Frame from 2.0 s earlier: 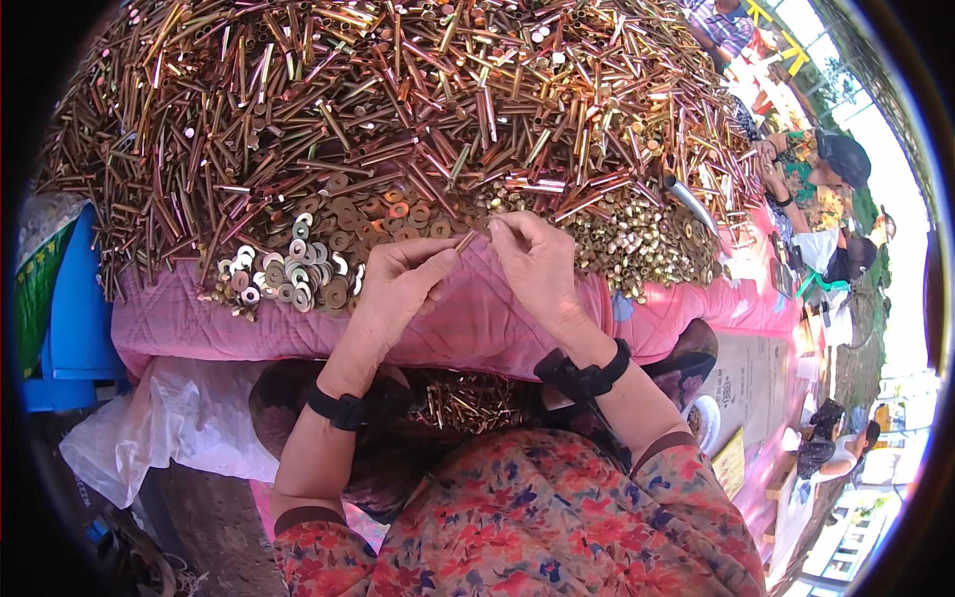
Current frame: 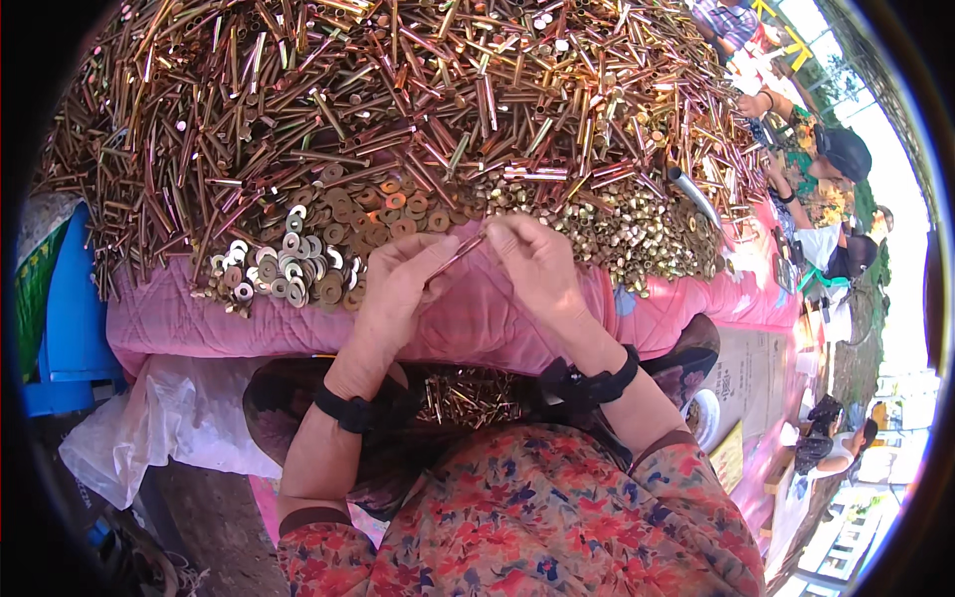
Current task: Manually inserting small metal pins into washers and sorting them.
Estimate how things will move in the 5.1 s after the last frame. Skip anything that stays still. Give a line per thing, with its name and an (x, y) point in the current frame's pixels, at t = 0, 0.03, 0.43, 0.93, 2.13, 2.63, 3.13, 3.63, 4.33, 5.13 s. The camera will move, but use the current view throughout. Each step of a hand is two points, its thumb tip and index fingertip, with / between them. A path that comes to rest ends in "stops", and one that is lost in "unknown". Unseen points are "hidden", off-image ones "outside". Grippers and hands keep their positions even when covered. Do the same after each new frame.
metal pin: (452, 258) (458, 244) (446, 237) (462, 249) (467, 266) (470, 266) hidden hidden hidden hidden
metal pin: hidden hidden hidden hidden hidden hidden hidden hidden (436, 227) (411, 192)
left hand: (449, 246)/(453, 242) (448, 247)/(452, 244) (430, 244)/(431, 240) (440, 253)/(439, 252) (449, 269)/(449, 265) (455, 270)/(455, 266) (399, 213)/(401, 201) (368, 183)/(371, 170) (405, 226)/(402, 221) (389, 210)/(389, 211)
right hand: (496, 233)/(493, 232) (501, 229)/(499, 230) (507, 258)/(500, 250) (504, 235)/(494, 229) (491, 248)/(498, 253) (489, 255)/(498, 258) (477, 241)/(494, 245) (439, 236)/(450, 221) (475, 219)/(465, 211) (474, 167)/(463, 155)

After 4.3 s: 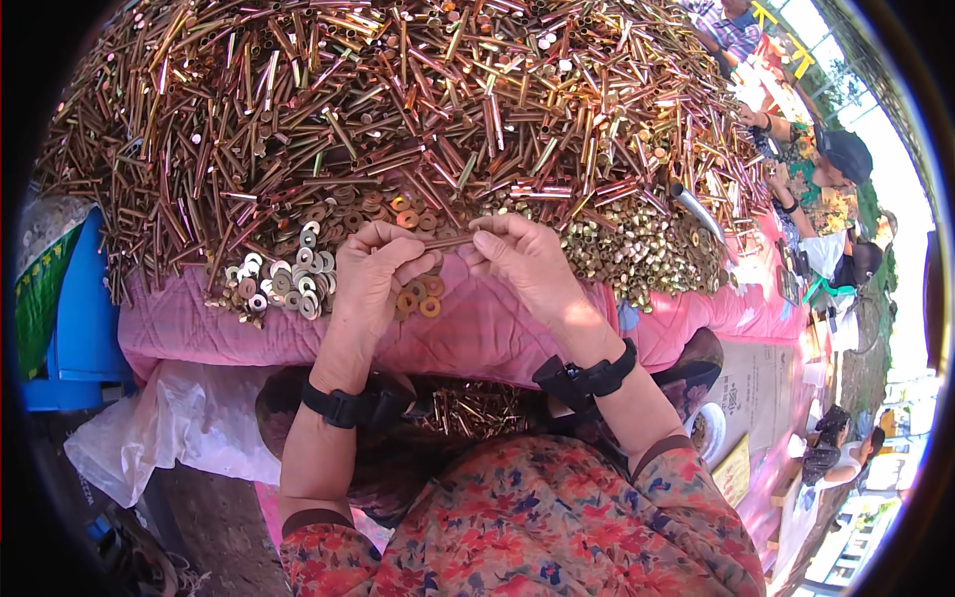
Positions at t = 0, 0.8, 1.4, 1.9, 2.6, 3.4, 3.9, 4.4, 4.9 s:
metal pin: (445, 242) (421, 208) (423, 209) (423, 212) (440, 223) (458, 254) (462, 239) (471, 283) (530, 354)
metal sleeve tube: hidden hidden hidden hidden (499, 226) (477, 238) hidden hidden hidden
left hand: (415, 240)/(411, 236) (400, 225)/(399, 226) (399, 224)/(398, 228) (400, 226)/(399, 229) (416, 236)/(412, 237) (456, 241)/(458, 230) (444, 247)/(447, 258) (454, 288)/(453, 294) (503, 351)/(501, 356)
right hand: (482, 234)/(473, 227) (481, 183)/(471, 171) (494, 203)/(490, 189) (529, 198)/(520, 183) (516, 251)/(520, 237) (453, 262)/(452, 262) (511, 269)/(507, 252) (522, 277)/(516, 268) (558, 347)/(560, 340)

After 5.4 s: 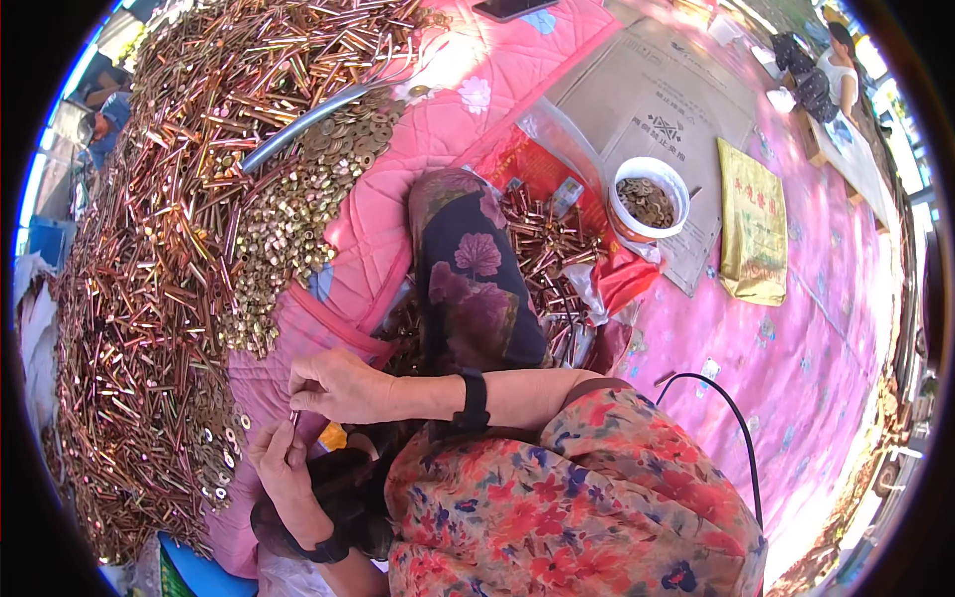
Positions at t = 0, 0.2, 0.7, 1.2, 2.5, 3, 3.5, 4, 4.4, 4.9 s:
metal pin: hidden hidden hidden hidden hidden hidden hidden (217, 413) (237, 392) (245, 375)
left hand: (282, 424)/(286, 425) (284, 421)/(285, 422) (295, 425)/(295, 423) (274, 418)/(276, 416) (275, 414)/(278, 413) (276, 412)/(282, 411) (225, 366)/(219, 365) (214, 411)/(214, 409) (236, 415)/(233, 407) (253, 395)/(263, 387)
right hand: (296, 403)/(300, 391) (292, 398)/(314, 389) (294, 404)/(331, 397) (274, 402)/(311, 396) (274, 403)/(286, 394) (274, 396)/(294, 384) (255, 389)/(268, 377) (258, 417)/(256, 407) (238, 378)/(241, 376) (236, 358)/(234, 356)

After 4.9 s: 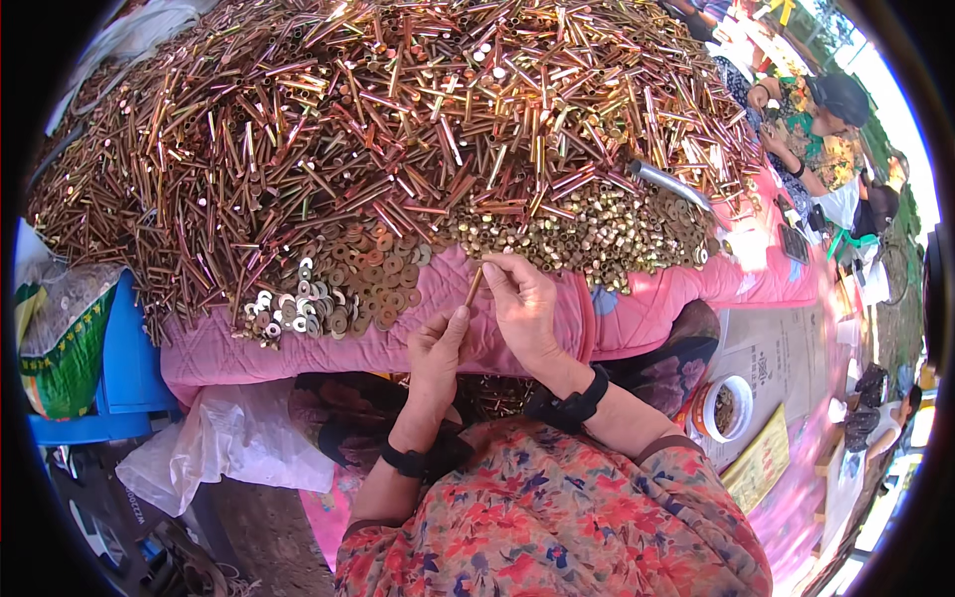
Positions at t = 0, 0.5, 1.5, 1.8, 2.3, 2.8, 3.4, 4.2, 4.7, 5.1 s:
metal pin: (473, 288) (453, 283) (457, 295) (462, 304) (447, 296) (475, 304) (477, 315) (478, 327) (506, 419) hidden
small brass nut: hidden hidden hidden hidden hidden (523, 284) (495, 302) hidden hidden hidden
left hand: (461, 309)/(472, 312) (438, 303)/(454, 309) (443, 315)/(450, 312) (443, 317)/(448, 308) (442, 307)/(449, 301) (460, 312)/(462, 321) (459, 319)/(460, 326) (468, 330)/(467, 332) (468, 321)/(464, 316) (405, 220)/(383, 209)
right hand: (488, 271)/(482, 264) (512, 216)/(512, 206) (489, 271)/(482, 262) (485, 286)/(479, 285) (510, 306)/(520, 292) (526, 285)/(524, 277) (500, 307)/(495, 295) (491, 318)/(500, 316) (492, 321)/(509, 321) (483, 322)/(499, 324)

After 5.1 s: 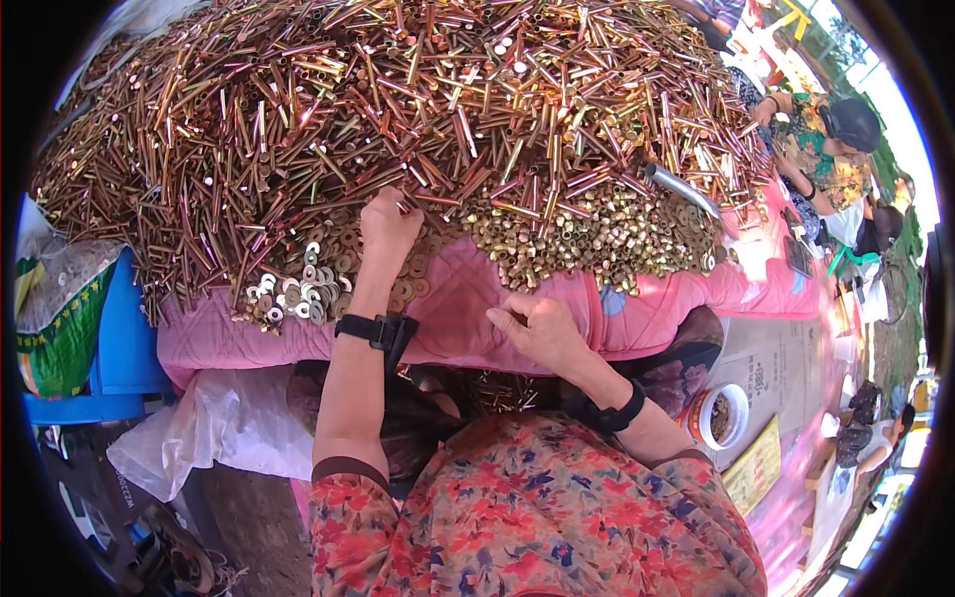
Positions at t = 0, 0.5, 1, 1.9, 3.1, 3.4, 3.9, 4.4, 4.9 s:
metal pin: hidden hidden hidden hidden (422, 247) (371, 247) (392, 290) (430, 299) (430, 295)
metal pin: hidden hidden hidden (475, 244) (456, 258) (429, 260) (430, 251) stops
left hand: (418, 209)/(397, 196) (419, 217)/(420, 198) (420, 217)/(434, 195) (442, 240)/(447, 234) (426, 256)/(414, 246) (392, 253)/(391, 249) (383, 288)/(396, 288) (419, 304)/(419, 304) (422, 303)/(422, 307)
right hand: (494, 316)/(508, 320) (491, 316)/(509, 322) (486, 319)/(505, 324) (486, 320)/(508, 322) (483, 290)/(494, 288) (460, 270)/(464, 261) (435, 268)/(441, 261) (446, 284)/(450, 280) (441, 303)/(442, 291)

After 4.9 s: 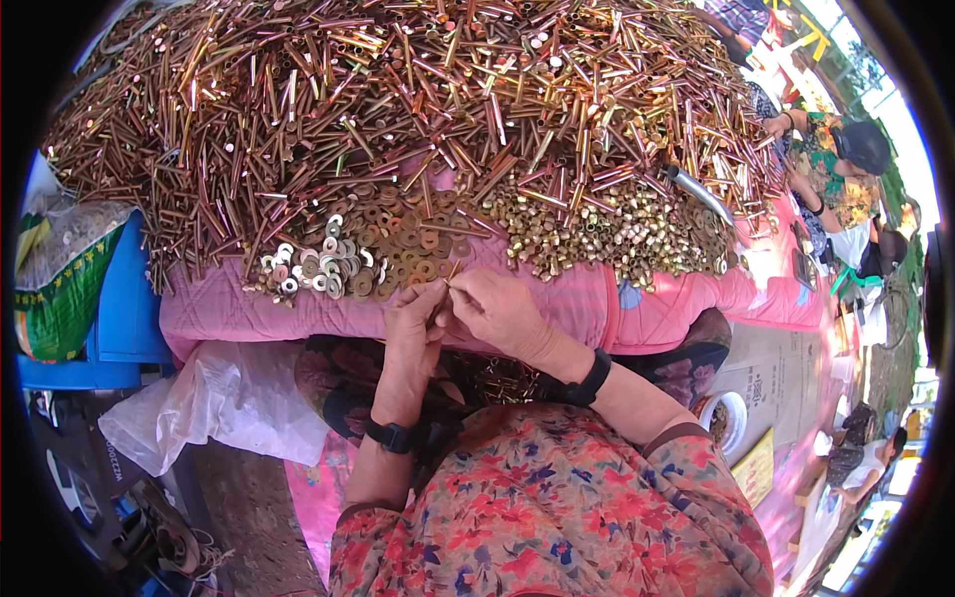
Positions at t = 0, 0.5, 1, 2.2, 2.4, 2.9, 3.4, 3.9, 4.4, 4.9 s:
metal pin: (451, 276) (455, 266) (479, 282) (473, 279) (492, 287) (512, 303) (515, 311) (517, 318) (536, 361) hidden
left hand: (441, 284)/(441, 288) (440, 282)/(438, 285) (462, 291)/(461, 291) (461, 287)/(463, 288) (477, 289)/(476, 291) (499, 302)/(494, 304) (504, 312)/(501, 311) (507, 313)/(502, 316) (520, 336)/(519, 334) (437, 232)/(439, 219)
right hand: (462, 285)/(464, 273) (491, 235)/(493, 222) (521, 245)/(516, 246) (509, 269)/(513, 262) (520, 272)/(516, 265) (527, 297)/(534, 298) (531, 306)/(536, 304) (534, 307)/(538, 313) (538, 305)/(548, 313) (494, 262)/(501, 253)

